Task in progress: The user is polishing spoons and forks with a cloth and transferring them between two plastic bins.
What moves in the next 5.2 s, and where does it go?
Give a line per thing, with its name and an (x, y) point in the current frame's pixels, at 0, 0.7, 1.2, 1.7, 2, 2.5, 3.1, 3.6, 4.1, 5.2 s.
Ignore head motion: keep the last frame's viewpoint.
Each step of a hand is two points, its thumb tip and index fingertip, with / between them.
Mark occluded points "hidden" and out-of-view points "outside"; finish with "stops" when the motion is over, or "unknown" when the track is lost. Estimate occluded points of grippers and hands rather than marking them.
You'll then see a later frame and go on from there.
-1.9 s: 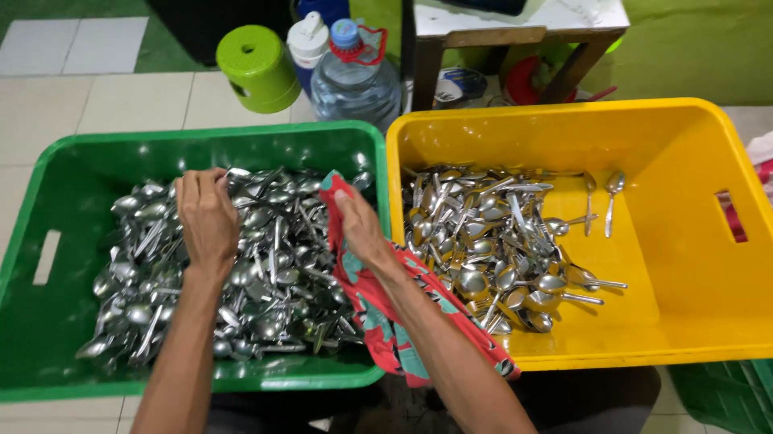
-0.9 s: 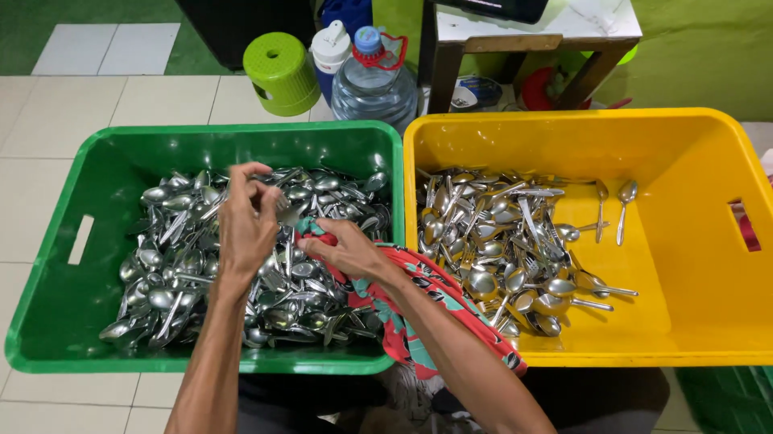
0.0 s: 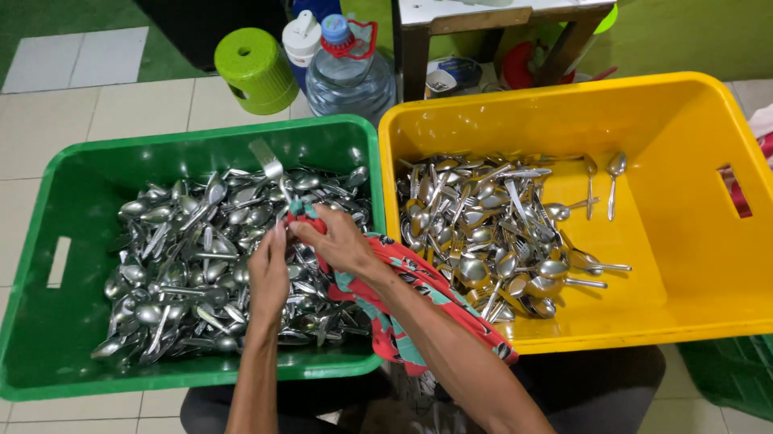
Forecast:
steel fork: (280, 183) (279, 231) (277, 255) (278, 249) (280, 240) (270, 246) (257, 253) (240, 244) (261, 255) (224, 261)
left hand: (280, 225)/(293, 219) (271, 251)/(293, 255) (269, 278)/(290, 283) (280, 288)/(272, 261) (284, 262)/(282, 253) (255, 227)/(272, 206) (215, 235)/(219, 221) (212, 236)/(218, 220) (254, 254)/(272, 243) (204, 248)/(209, 231)
right hand: (295, 235)/(307, 238) (291, 233)/(299, 210) (307, 210)/(314, 197) (310, 211)/(307, 203) (293, 246)/(304, 257) (280, 263)/(275, 238) (286, 264)/(299, 263) (290, 270)/(274, 242) (280, 264)/(278, 236) (284, 300)/(286, 298)

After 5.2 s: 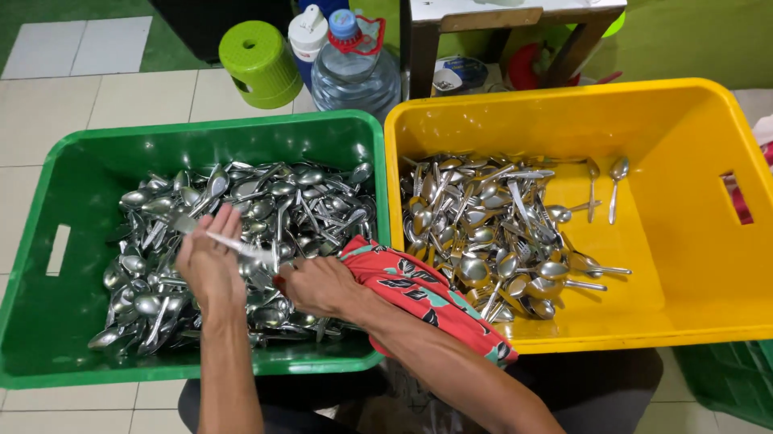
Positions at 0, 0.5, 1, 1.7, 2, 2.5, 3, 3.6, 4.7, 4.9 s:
steel fork: (227, 242) (458, 254) (634, 263) stops
steel spoon: hidden hidden hidden (326, 216) (303, 231) (270, 228) (276, 232) (278, 230) (286, 227) (307, 237)
left hand: (209, 228)/(214, 211) (332, 186)/(340, 177) (328, 165)/(340, 161) (335, 229)/(330, 212) (295, 241)/(305, 242) (269, 264)/(273, 254) (282, 262)/(297, 261) (274, 263)/(287, 260) (294, 265)/(296, 261) (319, 275)/(299, 257)
right hand: (286, 286)/(288, 284) (301, 281)/(303, 285) (287, 278)/(304, 291) (311, 289)/(318, 297) (310, 295)/(314, 288) (298, 235)/(291, 219) (298, 216)/(304, 212) (317, 191)/(316, 185) (307, 205)/(310, 196) (316, 204)/(318, 193)

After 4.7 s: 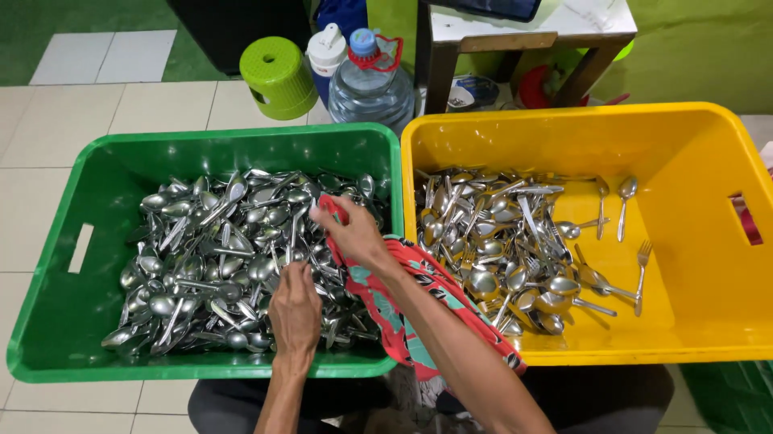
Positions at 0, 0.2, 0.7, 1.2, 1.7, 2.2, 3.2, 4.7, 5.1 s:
steel spoon: (297, 234) (318, 244) (334, 237) (317, 276) (271, 255) (235, 239) (282, 247) (281, 219) (296, 225)
left hand: (304, 271)/(306, 267) (329, 280)/(310, 263) (403, 330)/(384, 307) (280, 217)/(309, 201) (268, 216)/(294, 213) (203, 233)/(223, 232) (256, 215)/(261, 208) (239, 205)/(281, 201) (284, 231)/(303, 224)
right hand: (319, 212)/(321, 203) (327, 211)/(329, 200) (331, 197)/(332, 205) (299, 239)/(304, 238) (299, 261)/(292, 255) (297, 276)/(298, 269) (320, 227)/(320, 226) (299, 251)/(299, 243) (301, 234)/(306, 230)

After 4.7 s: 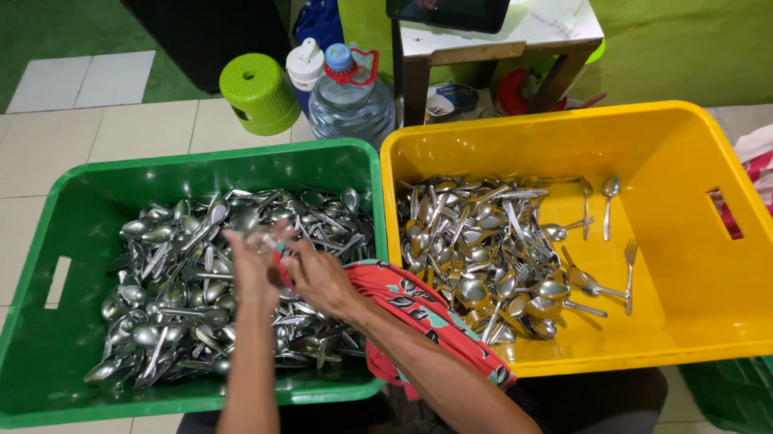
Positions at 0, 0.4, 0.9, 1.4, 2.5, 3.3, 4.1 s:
steel spoon: (268, 239) (284, 245) (264, 265) (281, 261) (300, 269) (238, 263) (495, 191)
left hand: (225, 227)/(268, 221) (271, 252)/(291, 243) (230, 245)/(247, 242) (285, 291)/(301, 295) (306, 287)/(306, 281) (212, 243)/(245, 246) (334, 200)/(321, 193)
right hand: (286, 271)/(287, 263) (289, 254)/(294, 249) (280, 288)/(283, 280) (298, 236)/(297, 224) (300, 264)/(300, 268) (292, 266)/(291, 260) (295, 308)/(308, 324)

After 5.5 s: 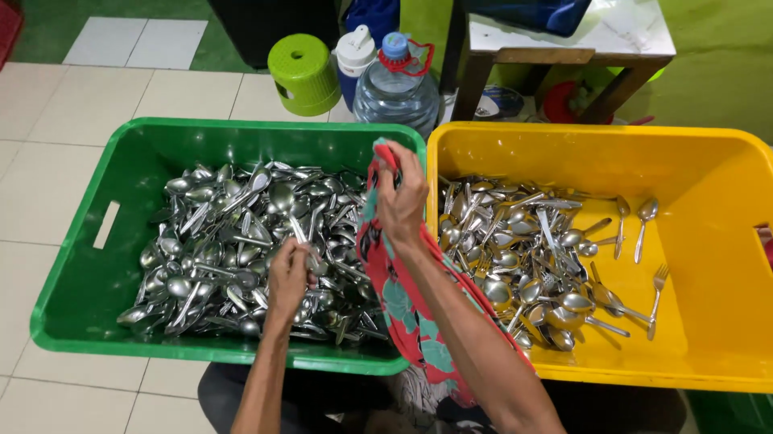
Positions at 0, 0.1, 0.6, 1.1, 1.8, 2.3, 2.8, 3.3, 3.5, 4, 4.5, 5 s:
red and teal patterned cloth: (411, 289) (410, 298) (421, 301) (427, 286) (414, 298) (434, 298) (434, 294) (404, 300) (407, 301) (415, 307) (415, 291) (416, 293)
steel spoon: (294, 224) (305, 228) (325, 230) (314, 227) (317, 226) (320, 221) (328, 232) (331, 204) (336, 203) (308, 220) (276, 238) (287, 226)
left hand: (300, 246)/(311, 257) (305, 250)/(316, 259) (311, 251)/(321, 271) (306, 249)/(320, 268) (292, 255)/(309, 273) (304, 251)/(317, 259) (311, 255)/(322, 265) (324, 239)/(337, 251) (339, 236)/(345, 259) (278, 187)/(311, 202) (228, 191)/(274, 194) (254, 203)/(275, 207)
right hand: (379, 164)/(374, 151) (366, 170)/(363, 159) (336, 198)/(330, 184) (323, 214)/(318, 193) (364, 185)/(358, 186) (336, 215)/(330, 209) (349, 196)/(347, 192) (348, 200)/(344, 212) (335, 218)/(331, 208) (314, 248)/(324, 259) (334, 206)/(334, 210) (310, 271)/(293, 251)

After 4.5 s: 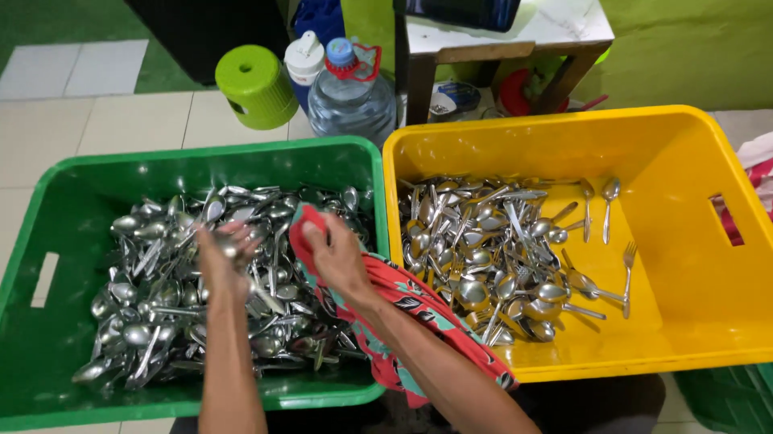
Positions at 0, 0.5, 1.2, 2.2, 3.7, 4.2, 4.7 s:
red and teal patterned cloth: (393, 307) (395, 308) (401, 314) (410, 323) (408, 315) (401, 309) (391, 312)
steel spoon: (245, 268) (255, 254) (269, 245) (226, 253) (290, 256) (334, 244) (335, 240)
left hand: (187, 225)/(239, 221) (219, 233)/(242, 235) (237, 217)/(267, 225) (234, 252)/(248, 246) (309, 287)/(304, 270) (333, 270)/(323, 237) (349, 332)/(329, 285)
right hand: (299, 231)/(300, 234) (283, 299)/(263, 281) (276, 272)/(282, 261) (294, 274)/(304, 276) (305, 239)/(301, 221) (336, 216)/(331, 222) (337, 215)/(353, 208)

